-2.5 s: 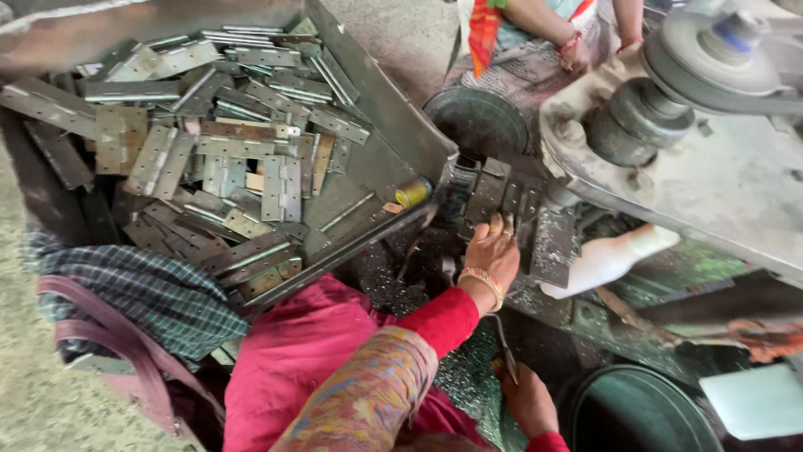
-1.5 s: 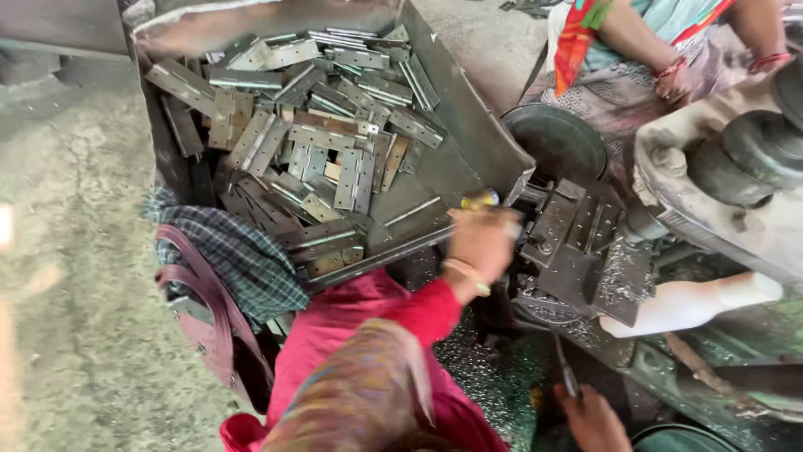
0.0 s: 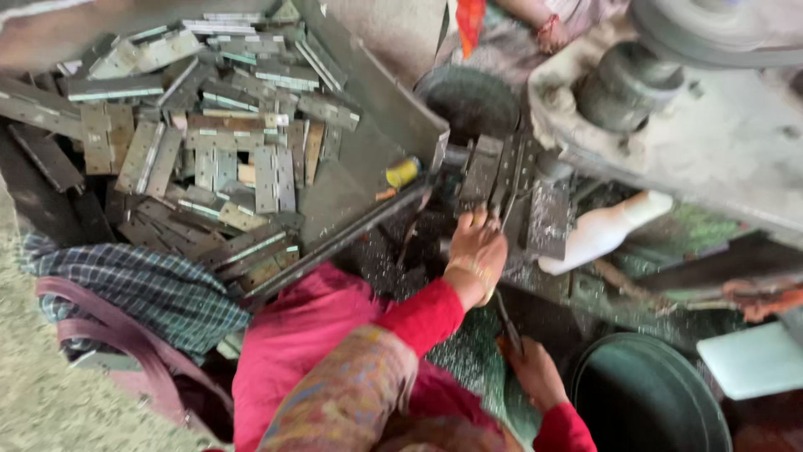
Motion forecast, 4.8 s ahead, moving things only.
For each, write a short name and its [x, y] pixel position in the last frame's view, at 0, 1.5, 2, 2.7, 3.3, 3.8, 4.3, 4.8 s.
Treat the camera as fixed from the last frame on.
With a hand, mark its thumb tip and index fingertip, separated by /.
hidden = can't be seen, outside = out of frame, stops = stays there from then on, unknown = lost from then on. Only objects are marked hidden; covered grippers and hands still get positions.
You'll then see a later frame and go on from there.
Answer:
bent metal lever handle: [504, 319] [503, 321] [506, 296] [505, 315] [505, 318] [514, 307] [510, 308] [518, 304]
steel hinge: [501, 207] [511, 169] [504, 241] [501, 207] [508, 195] [514, 176] stops
steel hinge: [275, 180] [275, 180] [275, 180] [275, 180] [275, 180] [275, 180] [275, 180] [310, 182]
left hand: [489, 255]/[490, 234] [504, 202]/[503, 187] [504, 248]/[515, 236] [497, 245]/[492, 230] [497, 233]/[493, 223] [504, 212]/[498, 216] [397, 177]/[395, 174] [326, 187]/[309, 169]
right hand: [514, 340]/[515, 346] [500, 343]/[509, 345] [526, 303]/[531, 301] [505, 336]/[517, 339] [514, 343]/[517, 345] [514, 337]/[524, 340] [502, 326]/[515, 327] [519, 330]/[532, 320]

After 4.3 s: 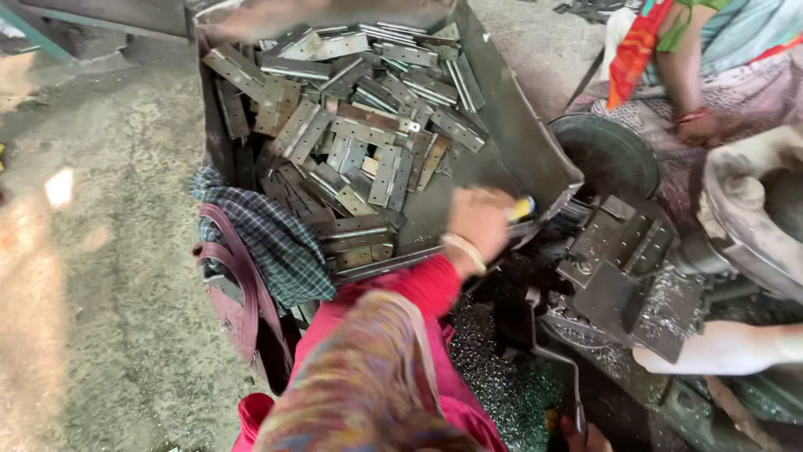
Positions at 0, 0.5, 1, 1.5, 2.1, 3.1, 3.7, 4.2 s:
steel hinge: [391, 176] [420, 188] [414, 196] [434, 211] [604, 293] [620, 258] [627, 252] [630, 236]
left hand: [504, 209]/[502, 205] [430, 197]/[420, 176] [424, 206]/[419, 201] [422, 218]/[407, 203] [586, 345]/[607, 311] [597, 294]/[600, 271] [607, 280]/[608, 263] [611, 280]/[618, 250]
right hand: [560, 398]/[575, 406] [581, 412]/[599, 407] [580, 398]/[593, 396] [577, 395]/[592, 393] [569, 406]/[582, 414] [569, 418]/[579, 425] [563, 413]/[573, 430] [580, 408]/[593, 414]

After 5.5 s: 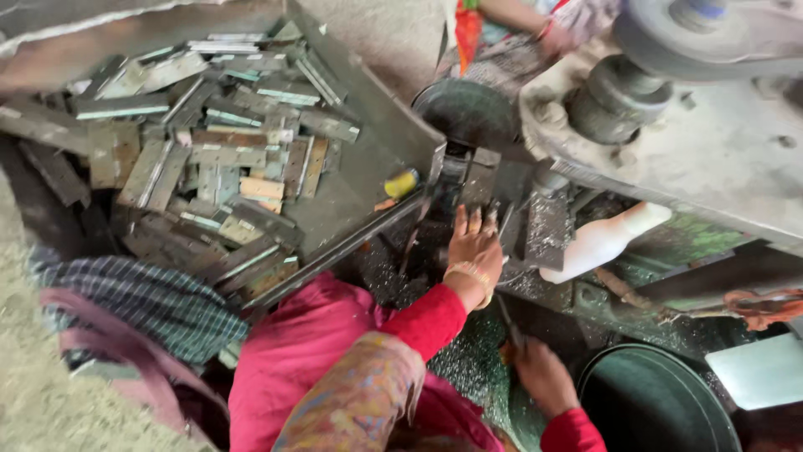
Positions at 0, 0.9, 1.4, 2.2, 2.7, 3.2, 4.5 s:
bent metal lever handle: [507, 320] [503, 324] [504, 327] [508, 326] [514, 312] [523, 315] [511, 322]
steel hinge: [502, 220] [500, 218] [504, 202] [518, 182] stops
steel hinge: hidden [300, 166] [300, 166] [300, 166] [312, 152] [335, 192] [502, 227]
left hand: [497, 253]/[491, 224] [493, 261]/[487, 234] [499, 238]/[497, 213] [508, 212]/[509, 194] [324, 155]/[305, 139] [358, 204]/[355, 196] [511, 270]/[509, 249]
right hand: [512, 346]/[520, 355] [508, 344]/[513, 354] [506, 344]/[515, 351] [504, 348]/[509, 350] [495, 324]/[507, 321] [527, 340]/[542, 326] [509, 340]/[526, 332]

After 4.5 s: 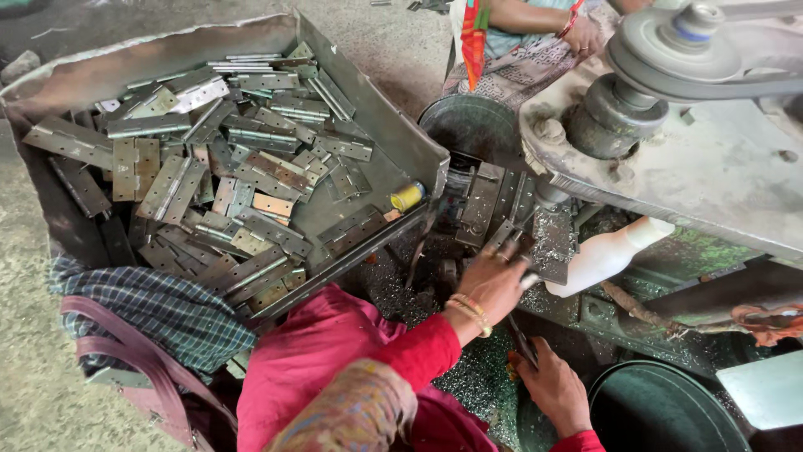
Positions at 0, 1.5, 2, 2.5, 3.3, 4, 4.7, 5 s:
steel hinge: [507, 241] [515, 212] [517, 204] [518, 198] [515, 194] [518, 193] [512, 232] [506, 239]
left hand: [516, 283]/[515, 263] [507, 250]/[505, 231] [506, 247]/[508, 227] [506, 238]/[508, 223] [508, 221]/[506, 204] [506, 224]/[508, 202] [528, 254]/[518, 251] [495, 270]/[493, 246]
right hand: [516, 355]/[533, 347] [524, 365]/[536, 371] [521, 364]/[529, 366] [523, 362]/[537, 368] [521, 367]/[536, 370] [514, 365]/[530, 369] [534, 333]/[551, 321] [518, 346]/[533, 345]

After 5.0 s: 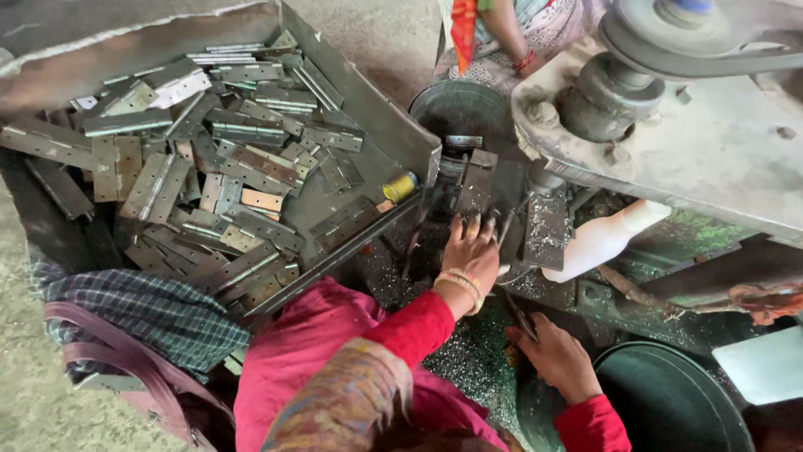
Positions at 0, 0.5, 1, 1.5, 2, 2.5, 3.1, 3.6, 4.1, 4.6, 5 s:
bent metal lever handle: [516, 313] [518, 317] [515, 325] [512, 328] [517, 326] [534, 315] [529, 303] [509, 329] [510, 327] [515, 321] [519, 320]
steel hinge: [501, 226] [501, 214] [511, 190] [513, 179] [514, 181] [511, 183] [511, 183] hidden hidden hidden hidden
steel hinge: [344, 223] [344, 223] [344, 223] [344, 223] [344, 223] [350, 215] [504, 234] [498, 211] [501, 206] [506, 195] [507, 182]
left hand: [491, 258]/[488, 234] [492, 247]/[491, 224] [506, 229]/[504, 208] [507, 202]/[503, 183] [500, 208]/[500, 191] [358, 226]/[334, 203] [514, 281]/[518, 243] [498, 265]/[492, 234] [499, 240]/[497, 218] [501, 229]/[502, 213] [504, 208]/[501, 192]
right hand: [516, 332]/[531, 331] [520, 350]/[523, 355] [518, 346]/[526, 356] [516, 350]/[525, 355] [518, 349]/[527, 352] [563, 299]/[571, 305] [533, 310]/[541, 304] [508, 349]/[519, 359] [515, 352]/[520, 354] [513, 354]/[520, 361] [521, 346]/[524, 348]

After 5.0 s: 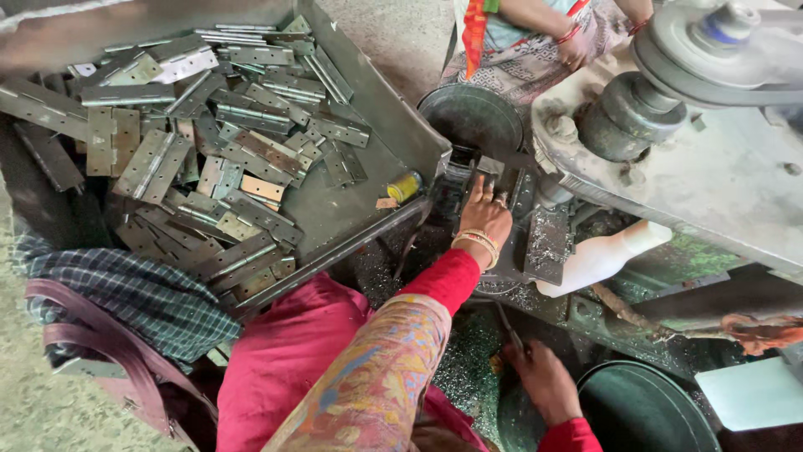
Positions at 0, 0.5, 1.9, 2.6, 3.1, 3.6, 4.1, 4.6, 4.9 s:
steel hinge: [511, 191] [495, 258] [505, 216] [515, 195] stops
rusty steel hinge: [265, 156] [265, 156] [265, 156] [265, 156] [265, 156] [276, 157] [337, 202] [494, 254] [494, 244]
left hand: [504, 216]/[502, 200] [495, 279]/[494, 246] [492, 252]/[491, 245] [503, 230]/[499, 229] [428, 196]/[428, 188] [341, 188]/[314, 140] [347, 223]/[356, 197] [492, 209]/[491, 201] [488, 274]/[487, 251]
right hand: [508, 355]/[510, 357] [512, 340]/[521, 340] [503, 358]/[516, 369] [511, 357]/[518, 359] [503, 352]/[510, 350] [502, 352]/[513, 355] [507, 350]/[519, 358] [502, 355]/[506, 359] [495, 351]/[516, 355]

